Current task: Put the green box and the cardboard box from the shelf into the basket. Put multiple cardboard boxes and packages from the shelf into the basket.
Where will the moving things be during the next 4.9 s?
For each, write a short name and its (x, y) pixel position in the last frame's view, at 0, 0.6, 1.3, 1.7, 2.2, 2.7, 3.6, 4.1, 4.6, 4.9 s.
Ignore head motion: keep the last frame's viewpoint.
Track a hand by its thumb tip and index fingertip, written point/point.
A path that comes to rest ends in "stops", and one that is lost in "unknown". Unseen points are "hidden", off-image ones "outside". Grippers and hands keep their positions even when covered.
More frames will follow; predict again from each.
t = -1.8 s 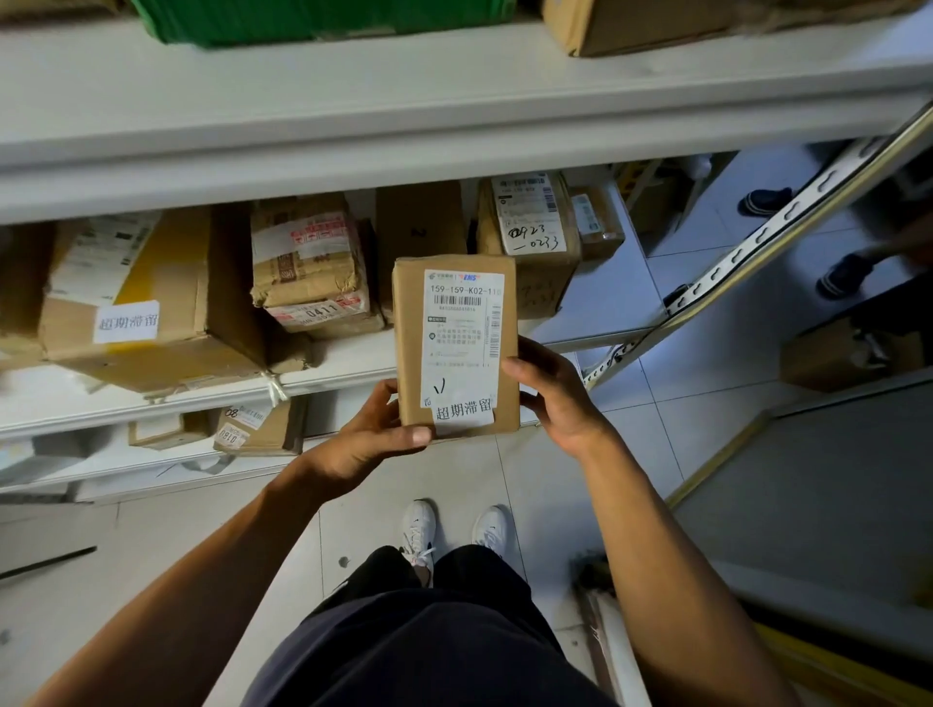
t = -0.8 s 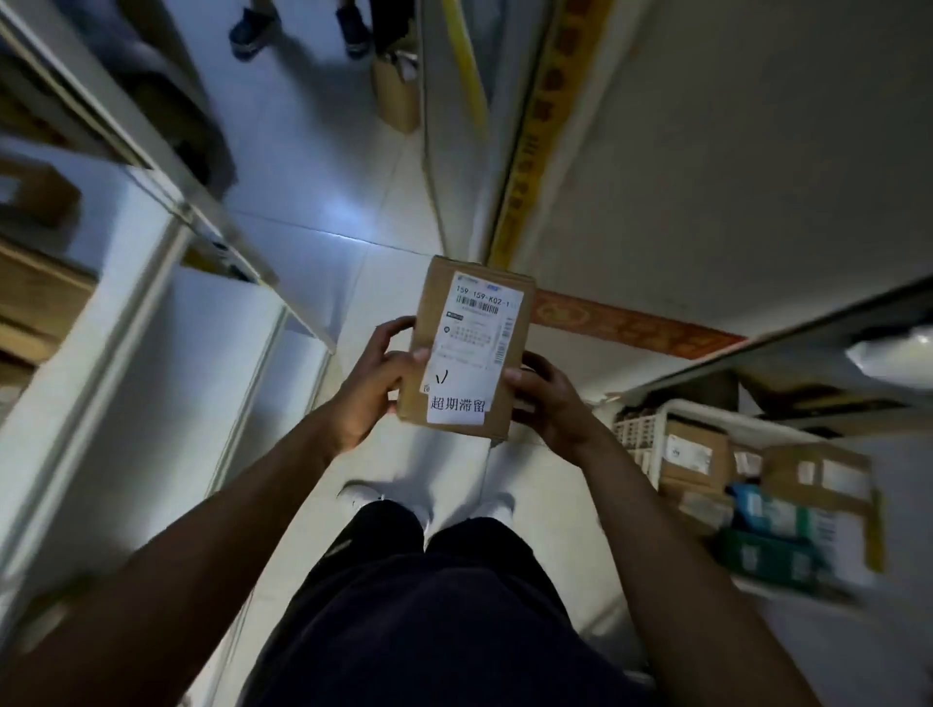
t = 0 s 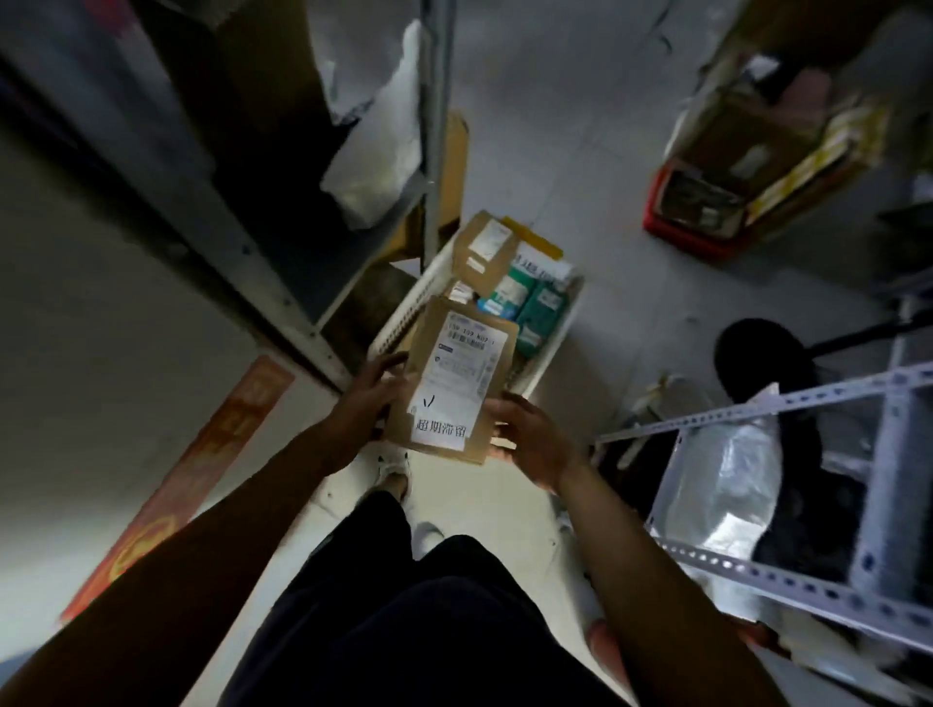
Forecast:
brown box with check-marked white label: (452, 379) (487, 312) (461, 292) (458, 291) (455, 294) stops
left hand: (418, 379)/(413, 354) (466, 308)/(464, 297) (448, 286)/(445, 291) (442, 282)/(446, 277) (444, 298)/(440, 293) (448, 315)/(449, 312) (326, 425)/(319, 414) outside outside outside
right hand: (481, 410)/(473, 403) (501, 337)/(500, 336) (473, 296)/(468, 305) (467, 297)/(465, 305) (456, 304)/(470, 307) (462, 314)/(471, 309) (378, 405)/(370, 393) outside outside outside

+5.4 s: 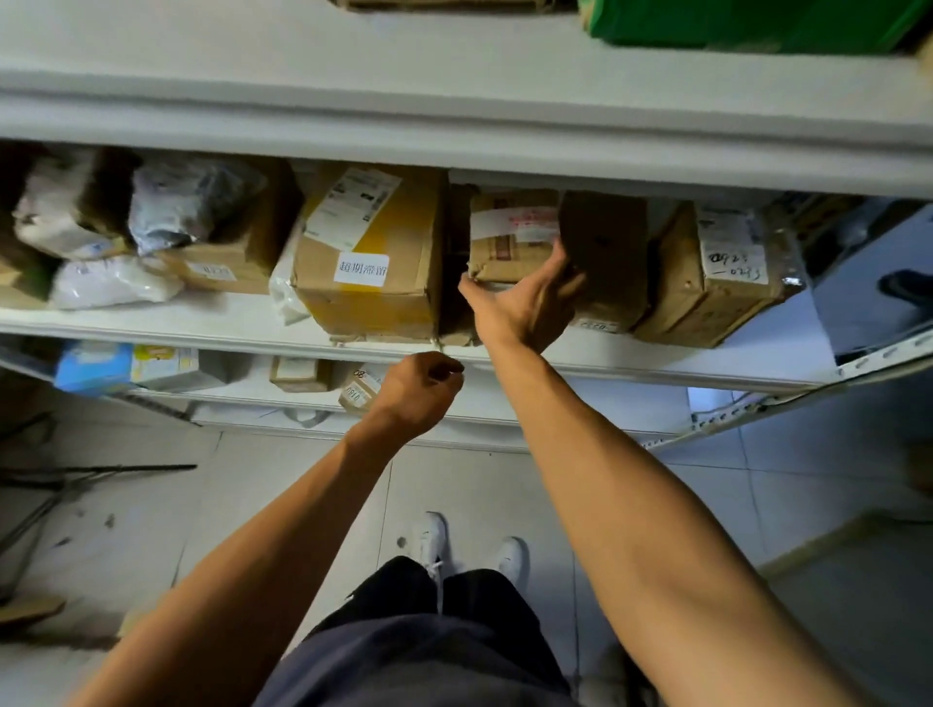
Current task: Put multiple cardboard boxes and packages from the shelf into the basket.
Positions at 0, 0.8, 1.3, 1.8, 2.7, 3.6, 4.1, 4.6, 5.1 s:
small worn box with red-printed tape: (515, 245) (524, 409) (508, 384) (552, 434) outside outside outside outside outside
left hand: (456, 372)/(463, 368) (498, 402)/(521, 353) (477, 392)/(482, 360) (517, 423)/(505, 419) outside outside outside outside outside
right hand: (458, 280)/(552, 243) (571, 364)/(548, 398) (553, 385)/(551, 357) (556, 444)/(568, 409) outside outside outside outside outside

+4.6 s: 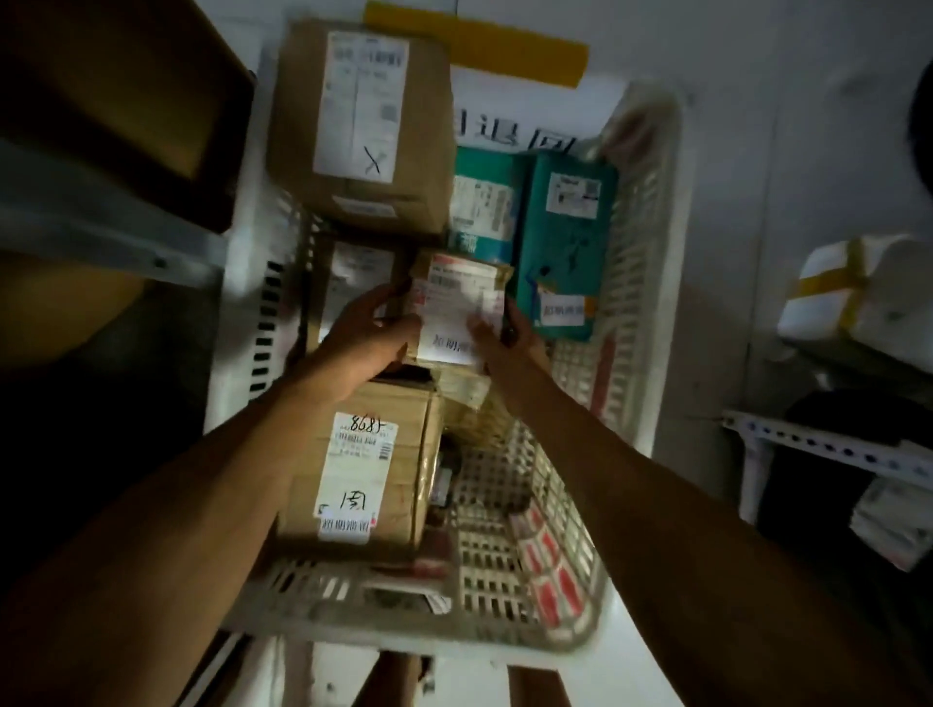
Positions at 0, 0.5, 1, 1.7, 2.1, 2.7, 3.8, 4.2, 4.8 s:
small worn box with red-printed tape: (456, 311) (446, 333) hidden hidden hidden hidden hidden hidden hidden
left hand: (422, 318)/(420, 287) (404, 350)/(403, 333) unknown
right hand: (464, 316)/(482, 298) (463, 384)/(474, 342) unknown

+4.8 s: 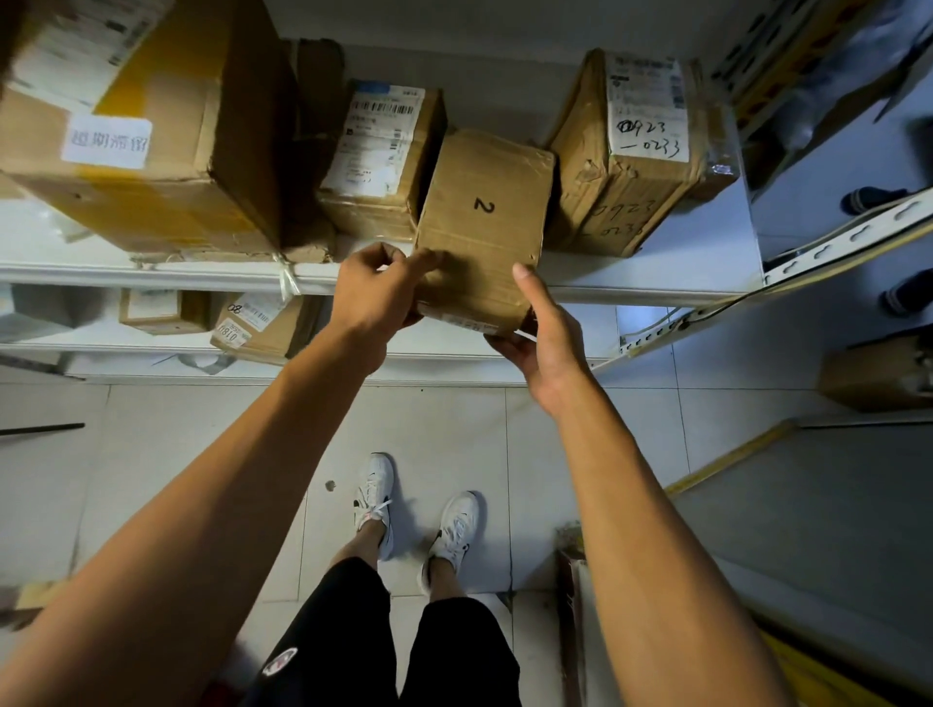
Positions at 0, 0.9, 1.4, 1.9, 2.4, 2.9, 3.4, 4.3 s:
oblong cardboard box marked 2: (483, 229) (461, 418) (494, 460) (506, 450) (479, 444) (477, 470) (465, 462) (553, 542)
left hand: (438, 257)/(409, 270) (419, 446)/(412, 368) (440, 449)/(449, 388) (431, 476)/(447, 393) (476, 478)/(437, 410) (437, 431)/(425, 470) (410, 480)/(458, 500) (559, 528)/(563, 494)
right hand: (509, 273)/(505, 296) (497, 479)/(483, 449) (536, 420)/(525, 401) (510, 451)/(526, 448) (488, 506)/(486, 459) (534, 475)/(500, 481) (520, 451)/(482, 441) (573, 559)/(593, 506)

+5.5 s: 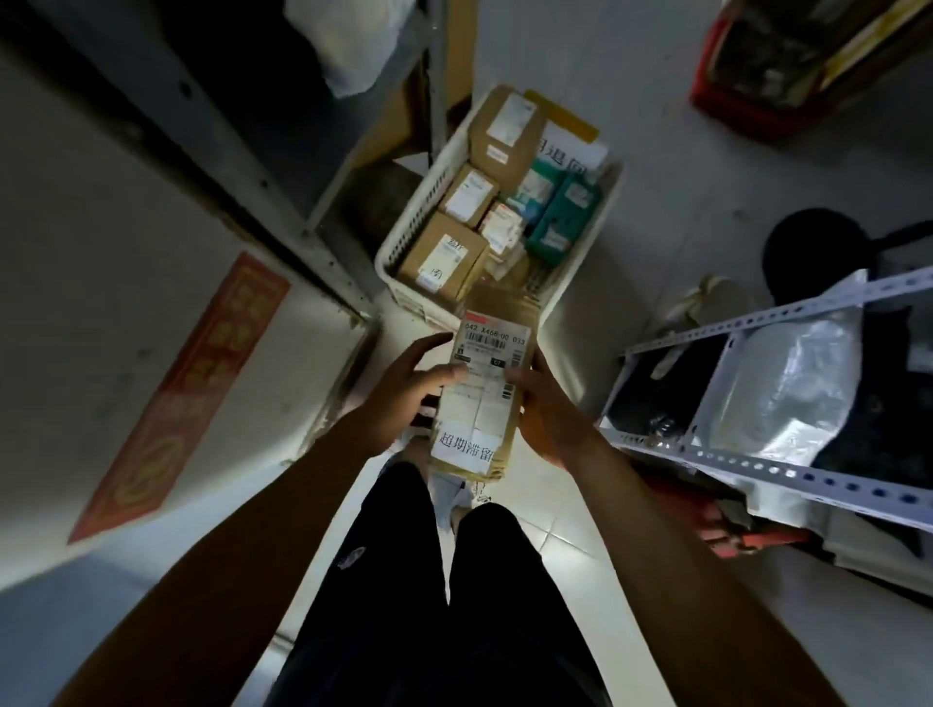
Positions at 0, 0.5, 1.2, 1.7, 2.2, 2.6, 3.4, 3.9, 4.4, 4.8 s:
oblong cardboard box marked 2: (483, 386) (530, 268) (517, 288) (535, 270) stops
left hand: (467, 371)/(458, 335) (522, 253)/(520, 235) (506, 292)/(508, 275) (517, 276)/(524, 267) (520, 268)/(520, 258) (487, 269)/(483, 263) (212, 681)/(210, 659) outside outside outside
right hand: (495, 376)/(501, 337) (527, 268)/(533, 258) (484, 288)/(527, 300) unknown

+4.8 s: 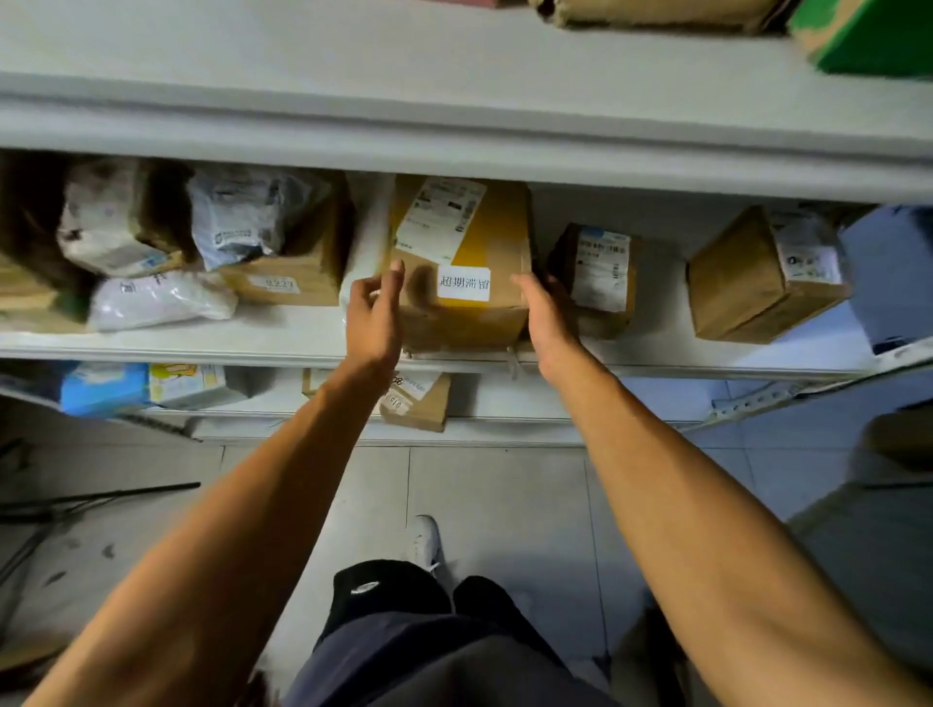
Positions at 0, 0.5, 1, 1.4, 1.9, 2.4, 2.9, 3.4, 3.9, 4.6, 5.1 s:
large cardboard box with yellow tape: (459, 262) (460, 264) (465, 304) (461, 333) (470, 411) (599, 529) outside outside outside outside outside
left hand: (396, 266)/(396, 279) (404, 272)/(400, 293) (406, 304)/(403, 328) (407, 340)/(410, 328) (407, 414)/(419, 403) (554, 511)/(549, 480) outside/(756, 657) outside outside outside outside
right hand: (509, 267)/(518, 273) (514, 269)/(535, 270) (529, 284)/(506, 297) (519, 330)/(503, 337) (530, 437)/(497, 426) (662, 607)/(609, 557) outside outside outside outside outside

